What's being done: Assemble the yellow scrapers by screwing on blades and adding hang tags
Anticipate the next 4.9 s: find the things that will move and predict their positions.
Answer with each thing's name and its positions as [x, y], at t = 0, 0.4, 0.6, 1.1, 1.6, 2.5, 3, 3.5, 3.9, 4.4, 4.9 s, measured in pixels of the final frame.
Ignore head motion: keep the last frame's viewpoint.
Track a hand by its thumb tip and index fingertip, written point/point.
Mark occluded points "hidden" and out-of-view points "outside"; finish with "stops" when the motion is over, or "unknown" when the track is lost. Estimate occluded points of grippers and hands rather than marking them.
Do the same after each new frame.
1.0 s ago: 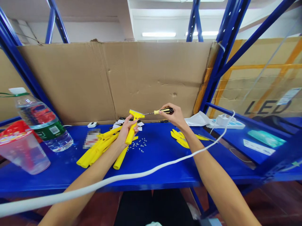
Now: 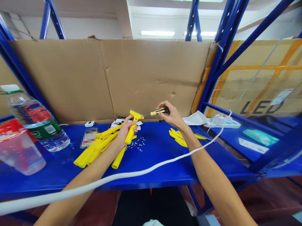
black and yellow screwdriver: [158, 112] [160, 109] [158, 112] [158, 113] [157, 114] [151, 110] [142, 95] [147, 99] [148, 99] [150, 94] [150, 96]
right hand: [158, 113]/[158, 108] [157, 107]/[163, 101] [155, 108]/[161, 104] [157, 111]/[163, 109] [157, 113]/[162, 109] [150, 113]/[153, 105] [139, 97]/[138, 93] [143, 102]/[144, 99] [146, 101]/[145, 99] [146, 96]/[146, 93] [145, 100]/[145, 95]

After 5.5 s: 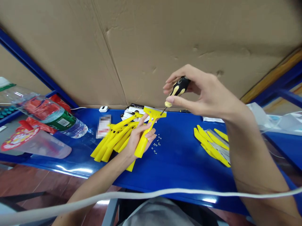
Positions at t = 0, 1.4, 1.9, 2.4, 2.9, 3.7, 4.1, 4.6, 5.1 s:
black and yellow screwdriver: [176, 93] [174, 91] [170, 94] [168, 95] [168, 95] [168, 93] [166, 95] stops
right hand: [167, 104]/[166, 88] [169, 95]/[171, 89] [164, 101]/[167, 94] [161, 104]/[158, 90] [157, 105]/[158, 81] [157, 103]/[156, 80] [157, 105]/[155, 82] [154, 105]/[153, 86] [155, 107]/[156, 82]

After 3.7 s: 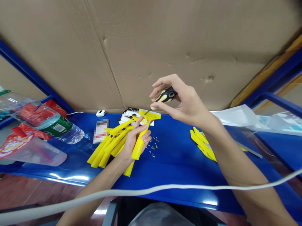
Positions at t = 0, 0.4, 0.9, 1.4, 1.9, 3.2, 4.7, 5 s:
black and yellow screwdriver: [163, 99] [162, 100] [159, 101] [160, 99] [159, 99] [156, 99] [167, 91] [167, 91]
right hand: [153, 108]/[152, 86] [153, 109]/[151, 88] [151, 110]/[149, 92] [152, 111]/[152, 88] [152, 108]/[150, 88] [149, 108]/[153, 95] [157, 98]/[166, 83] [156, 103]/[165, 77]

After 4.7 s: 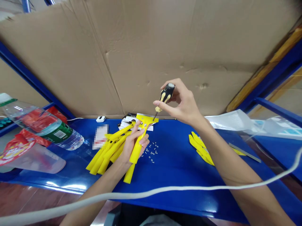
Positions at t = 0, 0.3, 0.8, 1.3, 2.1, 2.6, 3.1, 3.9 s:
black and yellow screwdriver: [163, 99] [163, 98] [151, 102] [147, 105] [165, 94] [156, 112] [208, 125] [188, 137]
yellow scraper with blade: [140, 139] [137, 138] [129, 140] [124, 143] [121, 146] [130, 137] [179, 146] [175, 161]
left hand: [145, 130]/[141, 119] [143, 129]/[139, 117] [136, 130]/[134, 119] [132, 134]/[132, 123] [128, 137]/[128, 128] [134, 136]/[135, 129] [109, 148]/[110, 144] [119, 132]/[120, 129]
right hand: [154, 105]/[162, 91] [153, 109]/[161, 86] [143, 114]/[149, 90] [138, 119]/[149, 93] [154, 94]/[159, 83] [143, 121]/[150, 119] [192, 129]/[194, 125] [179, 139]/[181, 137]

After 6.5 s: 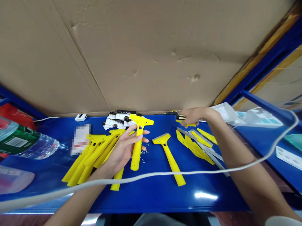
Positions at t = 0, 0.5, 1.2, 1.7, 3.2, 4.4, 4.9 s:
black and yellow screwdriver: hidden [181, 123] [158, 119] [153, 114] [152, 121] [154, 120] [152, 136]
yellow scraper handle: [138, 142] [137, 141] [138, 156] [133, 157] [134, 152] [136, 151] [125, 139]
metal scraper blade: hidden [187, 133] [158, 136] [146, 134] hidden hidden [120, 115]
yellow blade clamp plate: hidden hidden [153, 122] [149, 121] [137, 129] [141, 131] [120, 120]
left hand: [145, 136]/[140, 126] [144, 135]/[140, 125] [153, 144]/[156, 132] [147, 134]/[147, 134] [141, 134]/[140, 134] [146, 133]/[149, 132] [128, 123]/[127, 123]

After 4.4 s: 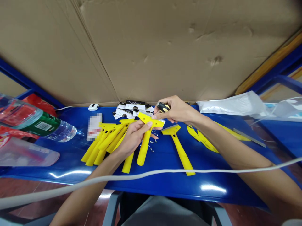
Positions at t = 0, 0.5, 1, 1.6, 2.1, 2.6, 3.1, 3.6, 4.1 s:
black and yellow screwdriver: [165, 109] [161, 126] [159, 128] [163, 124] [160, 113] [165, 111] [185, 97] [171, 106] [165, 114]
yellow scraper handle: [145, 139] [135, 127] [140, 133] [141, 134] [144, 139] [145, 137] [166, 130] [160, 138] [158, 148]
metal scraper blade: hidden [129, 103] hidden hidden hidden hidden [162, 100] [153, 111] [148, 121]
yellow blade clamp plate: [151, 120] [130, 108] [136, 113] [138, 114] [143, 117] [148, 116] [161, 105] [154, 116] [149, 125]
left hand: [156, 122]/[159, 122] [138, 111]/[136, 111] [142, 113]/[143, 115] [144, 115]/[143, 116] [150, 118]/[152, 120] [151, 115]/[156, 114] [154, 130]/[155, 130] [141, 115]/[139, 116] [149, 127]/[144, 121]
right hand: [150, 119]/[156, 115] [158, 135]/[158, 133] [156, 136]/[157, 136] [157, 133]/[161, 132] [147, 119]/[152, 118] [149, 122]/[159, 118] [166, 111]/[170, 105] [159, 118]/[159, 112] [154, 128]/[153, 121]

